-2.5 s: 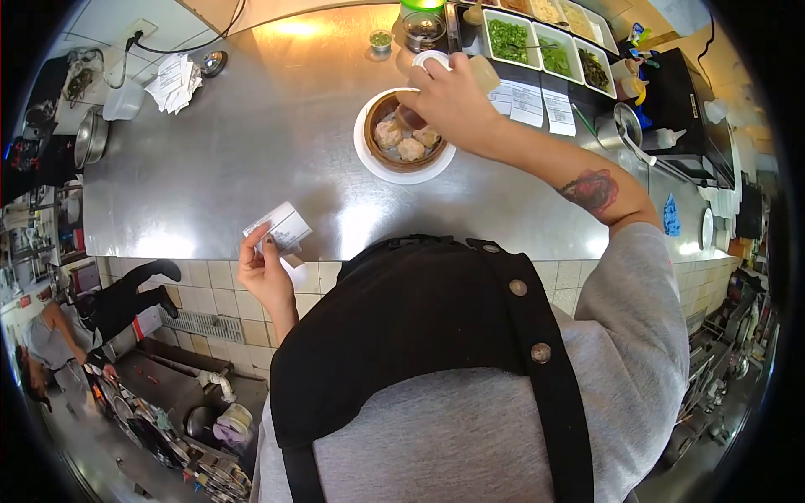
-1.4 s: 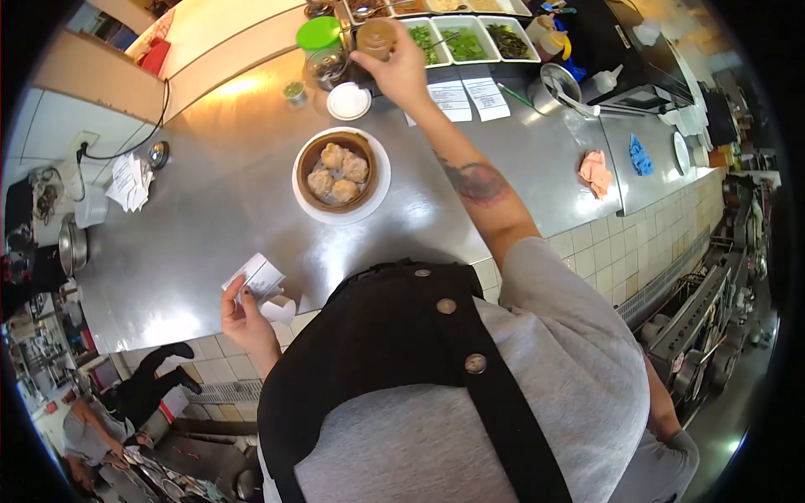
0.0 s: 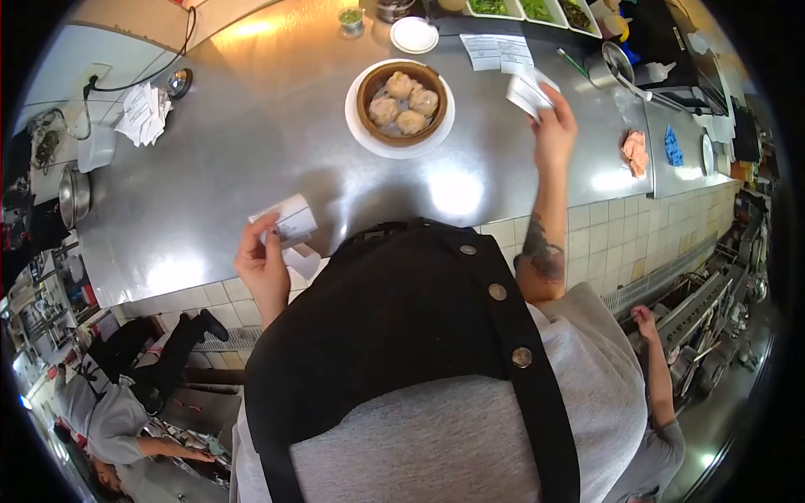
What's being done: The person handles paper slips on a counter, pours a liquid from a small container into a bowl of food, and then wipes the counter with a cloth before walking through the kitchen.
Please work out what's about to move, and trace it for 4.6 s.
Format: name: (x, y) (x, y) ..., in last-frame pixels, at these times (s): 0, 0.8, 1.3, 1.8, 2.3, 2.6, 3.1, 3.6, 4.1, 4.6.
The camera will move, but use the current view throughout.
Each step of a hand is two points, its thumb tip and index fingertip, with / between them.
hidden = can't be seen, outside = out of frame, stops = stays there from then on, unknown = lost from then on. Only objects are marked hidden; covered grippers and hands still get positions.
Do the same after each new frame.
long white order slip: (287, 220) (158, 271) (182, 249) (323, 264) (376, 296) (390, 296) (385, 296) (392, 302) (388, 308) (387, 307)
white order slip: (528, 93) (141, 105) hidden hidden hidden hidden hidden hidden hidden hidden
left hand: (271, 232)/(272, 216) (150, 282)/(148, 272) (173, 259)/(172, 247) (305, 274)/(310, 262) (360, 306)/(366, 296) (375, 306)/(382, 297) (370, 308)/(378, 300) (378, 315)/(384, 307) stops
right hand: (536, 107)/(538, 85) (131, 115)/(128, 106) (314, 227)/(319, 230) (500, 250)/(493, 247) (547, 199)/(535, 190) (583, 204)/(562, 184) (585, 212)/(570, 187) (580, 208)/(566, 187) (574, 201)/(554, 182) (567, 212)/(547, 192)

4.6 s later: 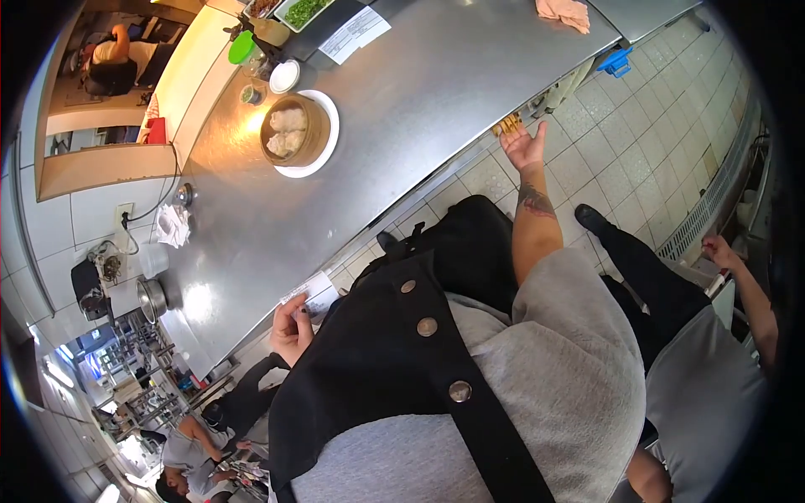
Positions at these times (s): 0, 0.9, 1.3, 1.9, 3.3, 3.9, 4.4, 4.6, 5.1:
bamboo steamer of dumplings on a white plate: (293, 131) (293, 131) (293, 131) (281, 132) (205, 149) stops
long white order slip: (312, 294) (257, 268) (238, 208) (220, 209) (255, 225) (221, 206) (222, 215) (227, 230) (202, 257)
small wooden tongs: (507, 124) (394, 92) (345, 109) (334, 108) (226, 123) stops
left hand: (300, 307)/(301, 298) (261, 283)/(240, 261) (251, 228)/(218, 193) (236, 229)/(206, 201) (259, 242)/(263, 219) (252, 245)/(269, 241) (215, 237)/(227, 220) (220, 233)/(234, 219) (218, 258)/(221, 251)
right hand: (546, 123)/(512, 116) (403, 88)/(405, 97) (344, 110)/(348, 118) (316, 136)/(322, 141) (245, 205)/(262, 215) (220, 186)/(221, 192) (226, 192)/(225, 193) (229, 204)/(231, 206) (230, 189)/(236, 186)

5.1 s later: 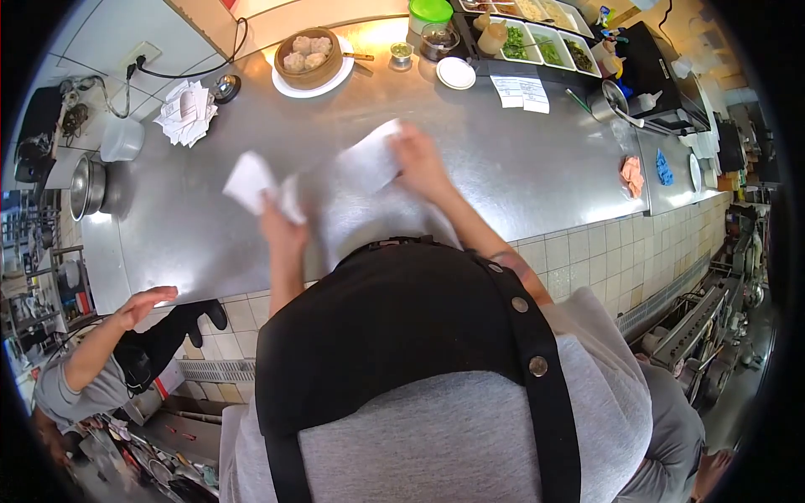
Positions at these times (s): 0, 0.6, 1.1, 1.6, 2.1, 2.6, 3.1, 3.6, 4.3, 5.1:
long white order slip: (254, 184) (149, 326) (136, 337) (353, 177) (425, 165) (441, 154) stops
white order slip: (533, 96) (533, 96) (533, 96) (533, 96) (534, 92) (554, 98) stops
white order slip: (508, 92) (508, 92) (508, 92) (508, 92) (508, 92) (508, 92) (508, 92) (519, 90) (536, 91) (528, 91)
white paper slip: (371, 157) (644, 338) (661, 332) hidden hidden hidden hidden hidden hidden hidden
left hand: (269, 195)/(278, 189) (140, 285)/(158, 278) (133, 302)/(144, 299) (338, 193)/(339, 165) (416, 183)/(415, 151) (434, 175)/(437, 149) (437, 170)/(423, 146) (446, 175)/(425, 145) stops
right hand: (391, 142)/(391, 142) (591, 266)/(567, 250) (651, 334)/(663, 325) (554, 207)/(554, 207) (541, 102)/(543, 89) (558, 106)/(558, 90) (538, 95)/(534, 76) (520, 108)/(514, 91) (526, 101)/(528, 85) (520, 100)/(529, 82)

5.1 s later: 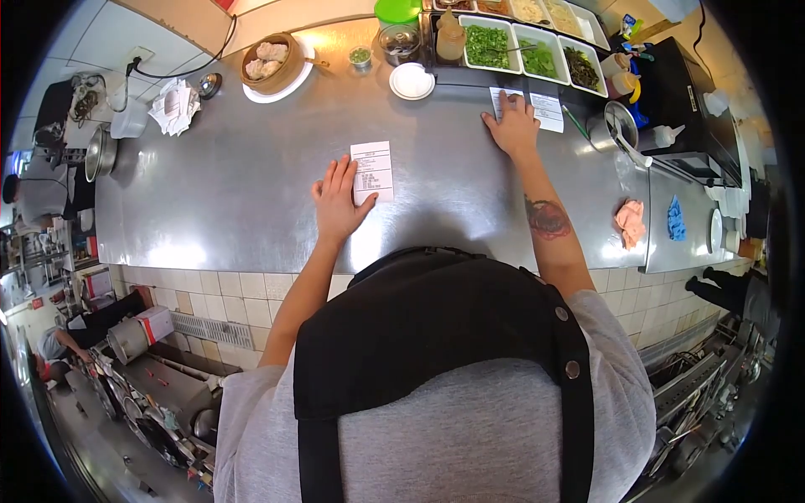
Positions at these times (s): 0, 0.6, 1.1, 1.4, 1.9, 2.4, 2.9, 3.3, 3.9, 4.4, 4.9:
bamboo steamer of dumplings on a white plate: (272, 64) (272, 64) (272, 64) (272, 64) (272, 64) (278, 33) (287, 7) stops
long white order slip: (372, 172) (373, 173) (454, 126) (469, 108) stops
small wooden tongs: (317, 62) (317, 62) (317, 62) (317, 62) (317, 62) (322, 22) outside stops
left hand: (372, 196)/(354, 163) (374, 197)/(355, 164) (370, 193)/(354, 165) (367, 192)/(354, 165) (316, 149)/(309, 137) (251, 47)/(272, 32) (297, 69)/(298, 75) (388, 188)/(380, 165) (382, 191)/(377, 175) stops
right hand: (487, 115)/(505, 94) (395, 177)/(386, 159) (456, 140)/(449, 126) (472, 112)/(466, 102) (483, 172)/(479, 150) (499, 215)/(501, 192) (500, 219)/(502, 198) (502, 224)/(503, 206) (498, 233)/(502, 216) (482, 294)/(495, 277) (436, 355)/(431, 351)

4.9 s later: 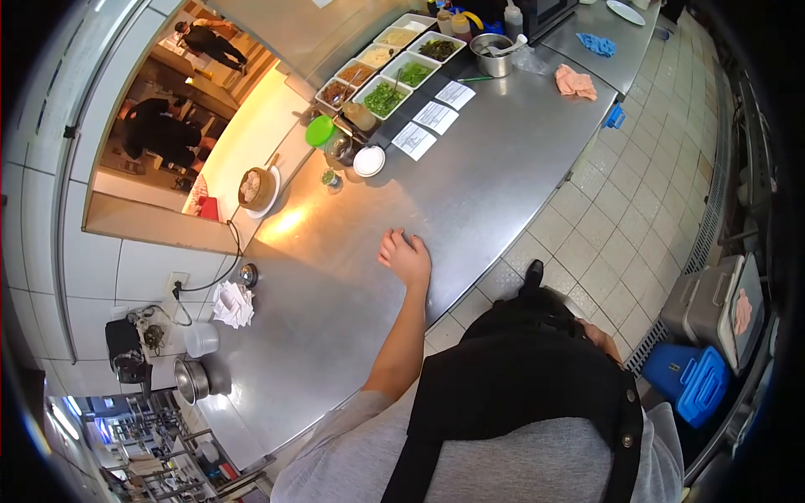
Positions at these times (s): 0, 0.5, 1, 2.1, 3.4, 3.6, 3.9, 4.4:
pink cloth: (575, 83) (575, 83) (575, 83) (574, 97) (540, 102) (539, 105) (563, 114) (579, 76)
left hand: (413, 238)/(401, 231) (443, 203)/(420, 193) (492, 155)/(474, 144) stops
right hand: (573, 325)/(568, 329) (594, 301)/(597, 306) (597, 109)/(595, 101) (573, 94)/(572, 96) (555, 106)/(546, 97) (554, 125)/(542, 111) (582, 115)/(572, 109) (598, 93)/(600, 84)

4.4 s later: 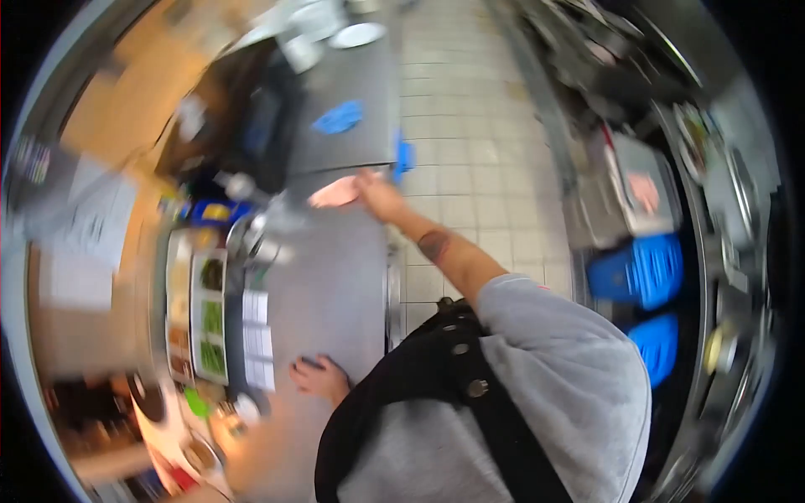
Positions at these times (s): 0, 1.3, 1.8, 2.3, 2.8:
pink cloth: (337, 192) (358, 193) (358, 193) hidden hidden
left hand: (317, 358)/(298, 360) (439, 274)/(437, 269) (501, 213)/(500, 211) (549, 132)/(544, 133) (551, 139)/(545, 139)
right hand: (364, 199)/(360, 186) (545, 305)/(544, 304) (564, 271)/(564, 271) (608, 255)/(605, 263) (628, 184)/(622, 186)

